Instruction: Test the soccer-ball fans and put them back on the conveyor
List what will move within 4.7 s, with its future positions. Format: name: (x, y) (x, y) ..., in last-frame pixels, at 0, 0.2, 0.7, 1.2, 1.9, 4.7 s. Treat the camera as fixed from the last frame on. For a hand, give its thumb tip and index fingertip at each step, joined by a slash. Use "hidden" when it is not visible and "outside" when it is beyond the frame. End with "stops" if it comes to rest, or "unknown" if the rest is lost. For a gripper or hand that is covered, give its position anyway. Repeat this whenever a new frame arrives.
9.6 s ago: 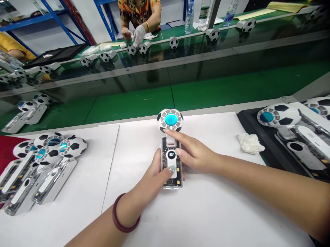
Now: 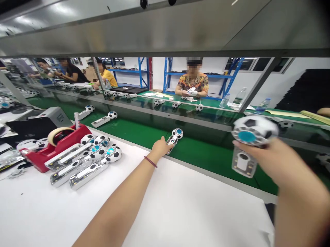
soccer-ball handheld fan: (250, 145) (229, 149) (253, 153) (313, 163) stops
soccer-ball handheld fan: (174, 139) (177, 140) (209, 152) (213, 156) (215, 156) (229, 146)
soccer-ball handheld fan: (105, 119) (105, 119) (105, 119) (105, 119) (105, 119) (146, 132)
left hand: (172, 143)/(168, 143) (177, 141)/(176, 146) (211, 163)/(203, 153) (215, 169)/(207, 157) (220, 175)/(211, 158) (147, 131)/(146, 132)
right hand: (232, 144)/(238, 142) (226, 144)/(237, 137) (217, 132)/(222, 124) (216, 133)/(219, 128) (217, 133)/(220, 126) (223, 143)/(234, 142)

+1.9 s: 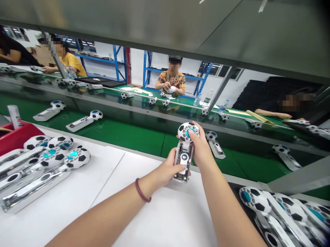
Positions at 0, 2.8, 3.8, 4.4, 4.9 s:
soccer-ball handheld fan: (185, 151) (199, 140) (207, 144) stops
soccer-ball handheld fan: (84, 121) (121, 130) (156, 168) stops
left hand: (190, 167)/(184, 152) (123, 129)/(122, 131) (160, 178)/(158, 165) (162, 178)/(159, 167) (161, 182)/(159, 167)
right hand: (188, 129)/(192, 122) (194, 138)/(203, 136) (158, 155)/(155, 144) stops

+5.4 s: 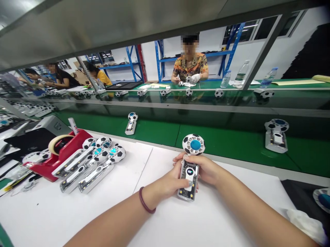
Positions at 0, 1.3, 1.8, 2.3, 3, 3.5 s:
soccer-ball handheld fan: (190, 168) hidden hidden (229, 125) (248, 127) (248, 127)
soccer-ball handheld fan: (131, 123) (137, 126) (144, 125) (168, 155) (193, 162) (192, 162)
left hand: (195, 184)/(191, 161) (147, 126)/(144, 123) (151, 126)/(150, 127) (175, 161)/(172, 155) (191, 176)/(184, 161) (191, 177)/(185, 161)

